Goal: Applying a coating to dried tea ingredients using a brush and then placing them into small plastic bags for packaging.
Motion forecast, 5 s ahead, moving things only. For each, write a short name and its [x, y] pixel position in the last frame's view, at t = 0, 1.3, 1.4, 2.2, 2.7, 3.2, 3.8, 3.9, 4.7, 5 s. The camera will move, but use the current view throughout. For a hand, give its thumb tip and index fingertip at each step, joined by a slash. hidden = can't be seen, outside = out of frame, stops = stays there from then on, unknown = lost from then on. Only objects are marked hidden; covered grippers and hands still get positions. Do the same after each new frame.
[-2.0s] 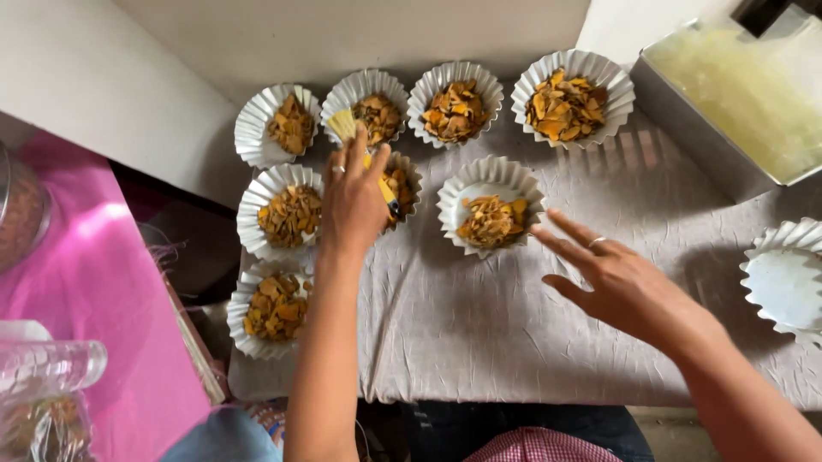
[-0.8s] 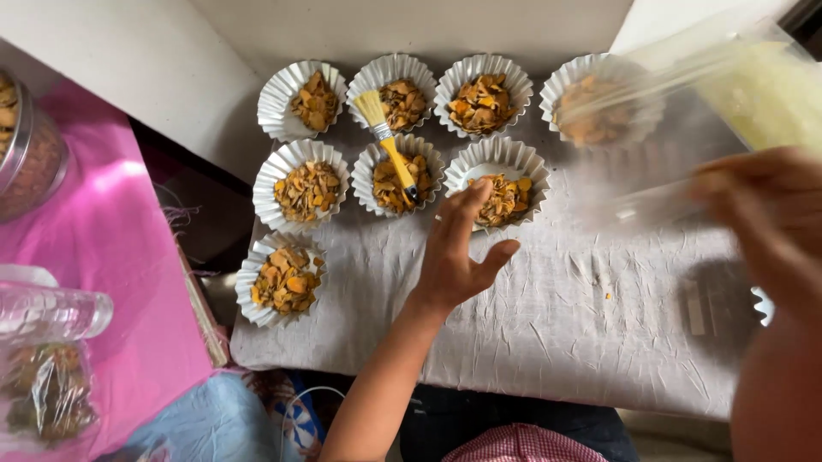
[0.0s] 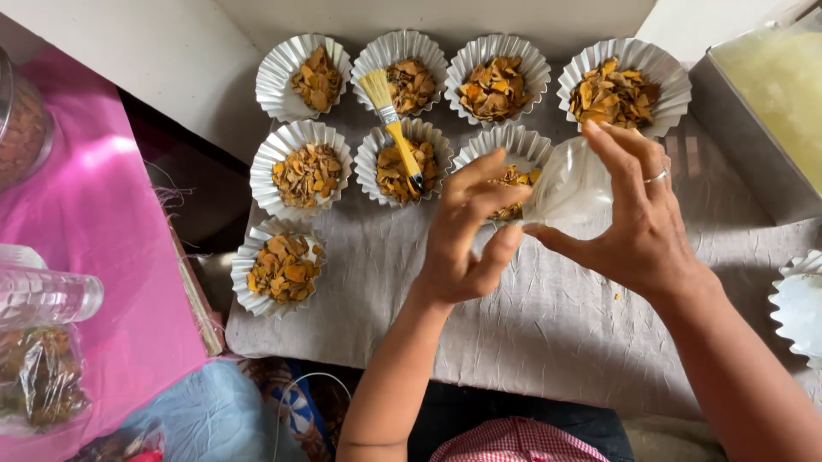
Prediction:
small clear plastic bag: [569, 190] [594, 187] [594, 190] [574, 194] [554, 194] [548, 189] [554, 190] [555, 191] [619, 181] [606, 191]
portion of dried turmeric slices: [511, 190] [529, 202] [529, 203] [506, 171] [518, 177] [527, 178] [556, 190] [558, 191] [615, 189] [609, 196]
left hand: [514, 228]/[523, 194] [519, 223]/[524, 184] [524, 226]/[511, 193] [516, 186]/[502, 167] [534, 199]/[526, 169] [513, 179]/[515, 165] [523, 194]/[538, 185] [526, 192]/[543, 164] [515, 220]/[525, 204] [478, 231]/[517, 194]
right hand: [532, 229]/[592, 130] [572, 220]/[586, 143] [574, 226]/[583, 145] [556, 228]/[571, 149] [537, 228]/[546, 148] [528, 222]/[543, 137] [531, 221]/[549, 139] [533, 222]/[551, 139] [589, 222]/[643, 138] [584, 235]/[620, 141]

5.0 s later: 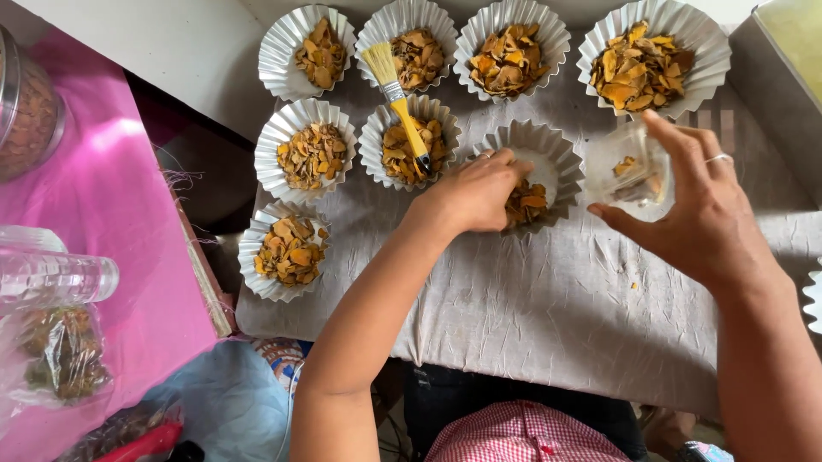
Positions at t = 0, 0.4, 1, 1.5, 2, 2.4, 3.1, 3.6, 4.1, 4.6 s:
small clear plastic bag: [629, 173] [604, 177] [591, 172] [578, 170] [600, 159] [630, 151] [596, 170] [571, 173] [564, 172] [574, 164]
portion of dried turmeric slices: [632, 178] [609, 184] [600, 178] [584, 176] [598, 159] [628, 156] [603, 174] [578, 176] [569, 173] [567, 162]
left hand: [489, 215]/[532, 175] [502, 205]/[514, 200] [516, 169]/[510, 169] [569, 145]/[557, 135] [522, 141]/[531, 134] [527, 210]/[542, 177] [524, 202]/[522, 182] [534, 168]/[541, 142] [531, 153]/[531, 135] [524, 146]/[555, 136]
right hand: [603, 221]/[648, 117] [578, 224]/[595, 122] [568, 213]/[590, 118] [558, 208]/[578, 117] [583, 206]/[625, 112] [600, 195]/[662, 98] [584, 214]/[610, 124] [549, 213]/[560, 116] [545, 211]/[558, 118] [558, 211]/[587, 116]

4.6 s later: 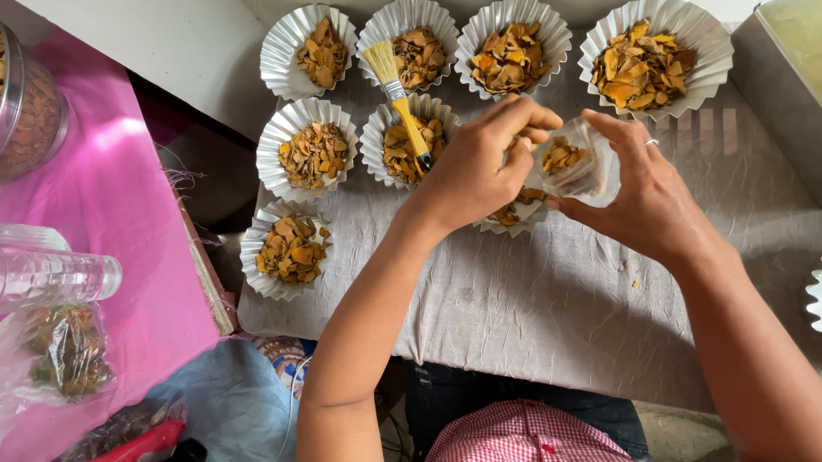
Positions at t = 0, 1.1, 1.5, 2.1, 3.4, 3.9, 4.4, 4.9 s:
fluted metal tin: [512, 190] [512, 190] [512, 190] [512, 190] [512, 190] [459, 231] [418, 249] [418, 249]
small clear plastic bag: [573, 163] [619, 165] [590, 174] [577, 173] [574, 169] [520, 219] [472, 240] [477, 240]
portion of dried turmeric slices: [565, 162] [617, 170] [591, 178] [580, 177] [572, 176] [517, 222] [472, 241] [475, 240]
left hand: [523, 145]/[553, 135] [486, 209]/[505, 194] [485, 208]/[507, 201] [508, 157]/[508, 149] [501, 224]/[508, 198] [453, 270]/[465, 242] [409, 274]/[426, 259] [413, 262]/[425, 262]
right hand: [557, 211]/[586, 115] [595, 214]/[645, 120] [576, 219]/[598, 124] [565, 217]/[580, 123] [558, 210]/[589, 113] [514, 263]/[506, 171] [472, 275]/[456, 194] [473, 275]/[460, 194]

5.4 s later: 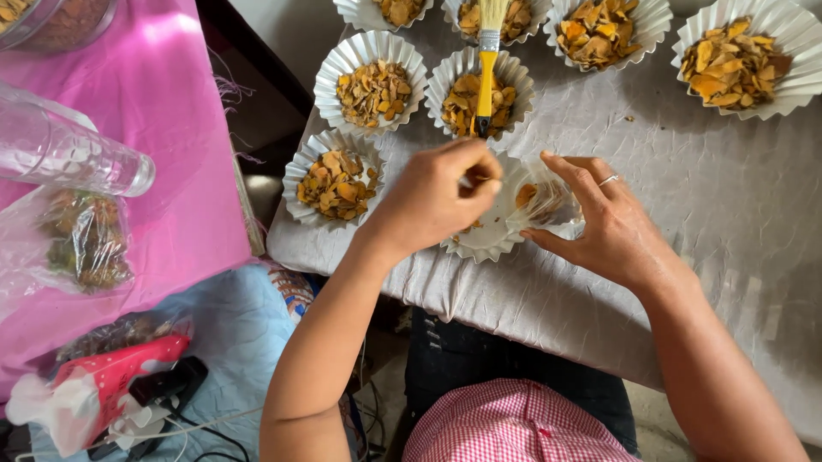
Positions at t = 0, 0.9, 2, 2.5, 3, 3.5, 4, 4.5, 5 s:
left hand: [493, 188]/[490, 192] [463, 221]/[479, 192] [457, 215]/[477, 197] [519, 196]/[519, 188] [452, 220]/[460, 233] [474, 210]/[500, 195] [460, 219]/[484, 212] [462, 206]/[477, 203] [521, 186]/[516, 188]
right hand: [530, 237]/[543, 153] [534, 238]/[552, 151] [537, 238]/[556, 152] [531, 240]/[549, 157] [540, 234]/[561, 150] stops

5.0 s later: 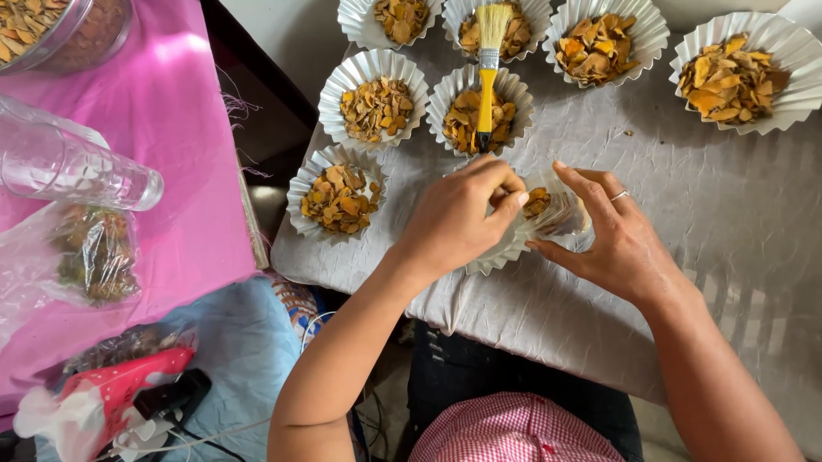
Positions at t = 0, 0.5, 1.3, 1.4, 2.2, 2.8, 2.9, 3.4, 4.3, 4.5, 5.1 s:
fluted metal tin: [485, 218] [483, 214] [621, 144] stops
small clear plastic bag: [555, 212] [583, 191] [676, 173] [668, 197] [618, 210] [595, 216] [594, 219] [587, 225] [559, 227] [559, 222] [564, 228]
portion of dried turmeric slices: [546, 207] [581, 190] [672, 175] [662, 201] [615, 220] [591, 228] [594, 230] [588, 232] [554, 231] [558, 226] [566, 230]
left hand: [520, 200]/[516, 202] [493, 290]/[498, 261] [673, 216]/[670, 157] [665, 194]/[673, 175] [601, 204]/[598, 204] [584, 212]/[579, 210] [582, 221]/[579, 214] [574, 247]/[571, 232] [545, 205]/[544, 206] [544, 207]/[546, 209] [544, 224]/[553, 211]
right hand: [535, 249]/[555, 167] [566, 236]/[605, 149] [626, 201]/[742, 149] [618, 213]/[710, 157] [634, 185]/[622, 173] [615, 179]/[597, 180] [618, 182]/[599, 181] [599, 195]/[584, 191] [544, 268]/[575, 168] [541, 260]/[551, 220] [550, 249]/[569, 226]

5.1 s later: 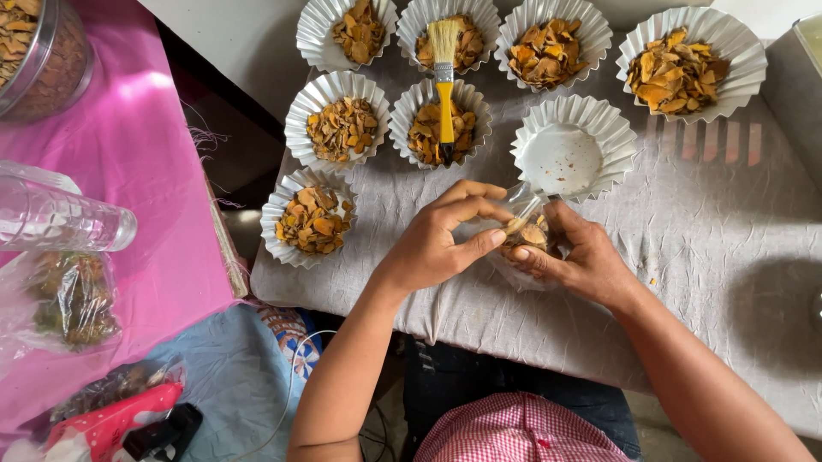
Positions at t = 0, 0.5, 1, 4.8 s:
portion of dried turmeric slices: [528, 237] [529, 244] [527, 255] hidden
left hand: [502, 235]/[510, 221] [499, 252]/[507, 237] [498, 224]/[502, 234] [456, 255]/[460, 236]
right hand: [518, 255]/[535, 231] [510, 262]/[523, 221] [515, 239]/[516, 219] [722, 276]/[729, 231]

